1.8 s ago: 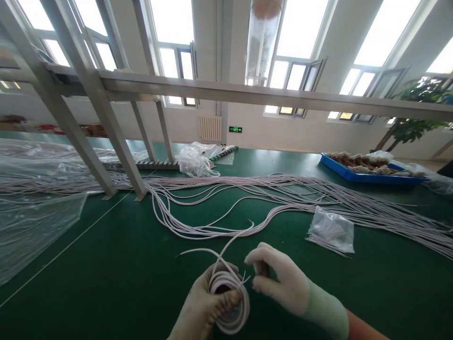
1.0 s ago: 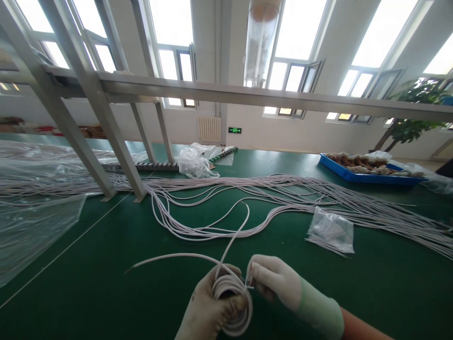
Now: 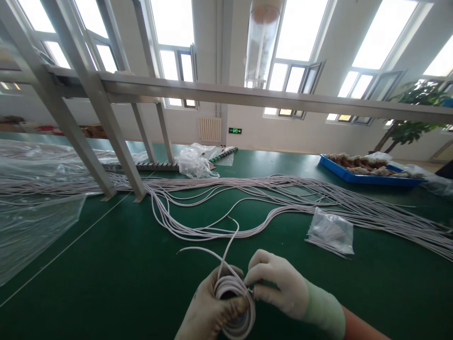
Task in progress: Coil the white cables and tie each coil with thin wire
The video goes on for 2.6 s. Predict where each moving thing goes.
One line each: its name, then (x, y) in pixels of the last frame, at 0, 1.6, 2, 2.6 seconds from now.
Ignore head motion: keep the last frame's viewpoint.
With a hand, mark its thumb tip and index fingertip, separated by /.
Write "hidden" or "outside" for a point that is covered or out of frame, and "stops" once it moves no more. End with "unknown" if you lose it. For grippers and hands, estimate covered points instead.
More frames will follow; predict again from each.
coiled white cable: (235, 305) (225, 285) (237, 281) (228, 283)
thin white wire tie: (248, 290) (232, 269) hidden hidden
left hand: (251, 297)/(240, 274) (229, 284)/(226, 273) (216, 262)/(224, 260) (232, 263)/(230, 261)
right hand: (252, 292)/(247, 288) (233, 298)/(226, 295) (238, 289)/(236, 279) (242, 282)/(236, 261)

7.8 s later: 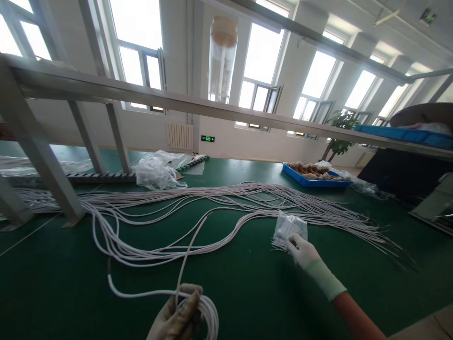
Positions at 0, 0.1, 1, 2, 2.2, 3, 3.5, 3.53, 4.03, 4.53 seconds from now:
coiled white cable: hidden hidden (196, 336) (197, 332) (193, 337) outside outside outside stops
thin white wire tie: (287, 246) (277, 249) (210, 307) outside (210, 283) (201, 303) (204, 304) (205, 300) (202, 309) (200, 324)
right hand: (288, 245)/(285, 247) (279, 252)/(275, 253) (217, 322)/(199, 292) outside/(201, 282) (199, 328)/(193, 291) (204, 301)/(190, 302) (209, 279)/(201, 293) (215, 270)/(205, 285) (202, 315)/(201, 314) (199, 326)/(199, 321)

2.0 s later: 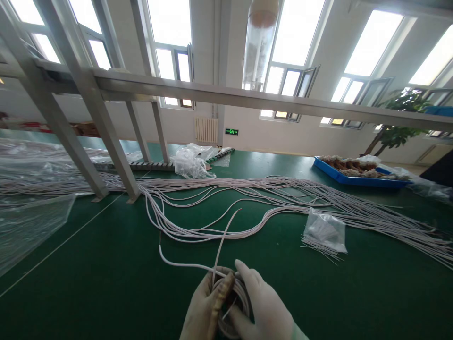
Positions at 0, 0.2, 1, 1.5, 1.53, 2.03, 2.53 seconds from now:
thin white wire tie: (229, 311) (242, 266) (236, 280) (240, 282) (241, 279) (238, 285) (237, 297)
left hand: (229, 270)/(229, 275) (231, 270)/(231, 274) (236, 277)/(234, 279) (237, 285)/(233, 284) (237, 286)/(233, 285) (232, 285)/(230, 285) (231, 288)/(233, 285)
right hand: (234, 311)/(233, 263) (234, 301)/(227, 269) (239, 279)/(226, 277) (243, 261)/(235, 272) (249, 254)/(239, 266) (238, 290)/(237, 290) (238, 299)/(235, 295)

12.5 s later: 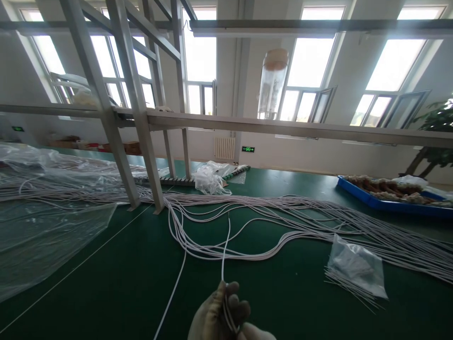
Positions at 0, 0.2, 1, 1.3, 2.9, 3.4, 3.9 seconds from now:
long white cable: (227, 307) (214, 296) (220, 296) (225, 303) (206, 291) (200, 294) (222, 310)
left hand: (229, 286)/(232, 289) (206, 270)/(216, 273) (217, 280)/(223, 272) (226, 290)/(232, 296) (207, 279)/(208, 271) (201, 278)/(204, 273) (225, 285)/(228, 296)

